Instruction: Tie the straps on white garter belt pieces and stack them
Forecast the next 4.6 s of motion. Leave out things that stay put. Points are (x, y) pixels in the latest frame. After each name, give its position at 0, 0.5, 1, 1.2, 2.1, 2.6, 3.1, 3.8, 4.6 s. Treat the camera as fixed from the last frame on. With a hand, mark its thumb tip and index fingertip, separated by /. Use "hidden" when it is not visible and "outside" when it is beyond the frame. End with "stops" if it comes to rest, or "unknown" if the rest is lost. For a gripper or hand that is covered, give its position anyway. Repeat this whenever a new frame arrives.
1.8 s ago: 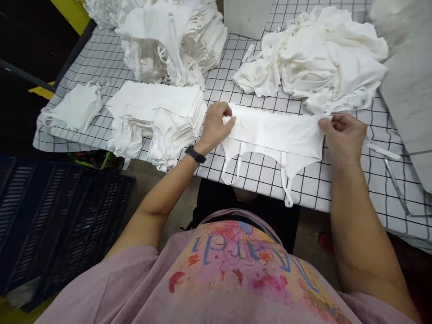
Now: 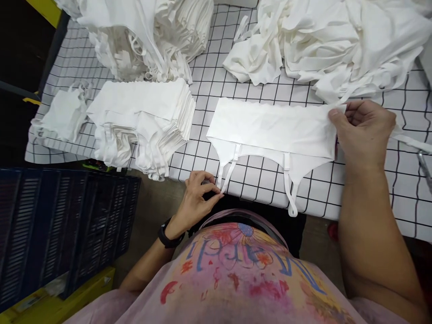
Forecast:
white garter belt piece with straps: (271, 135) (273, 135) (270, 133) (267, 132) (276, 137) (279, 135) (274, 135) (260, 129) (111, 138)
left hand: (223, 193)/(220, 195) (221, 184)/(216, 191) (233, 131)/(225, 111) (229, 117)/(220, 93) (225, 109)/(223, 103) (224, 109)/(225, 102) (223, 109)/(222, 105) (173, 114)/(175, 108) (13, 110)/(9, 109)

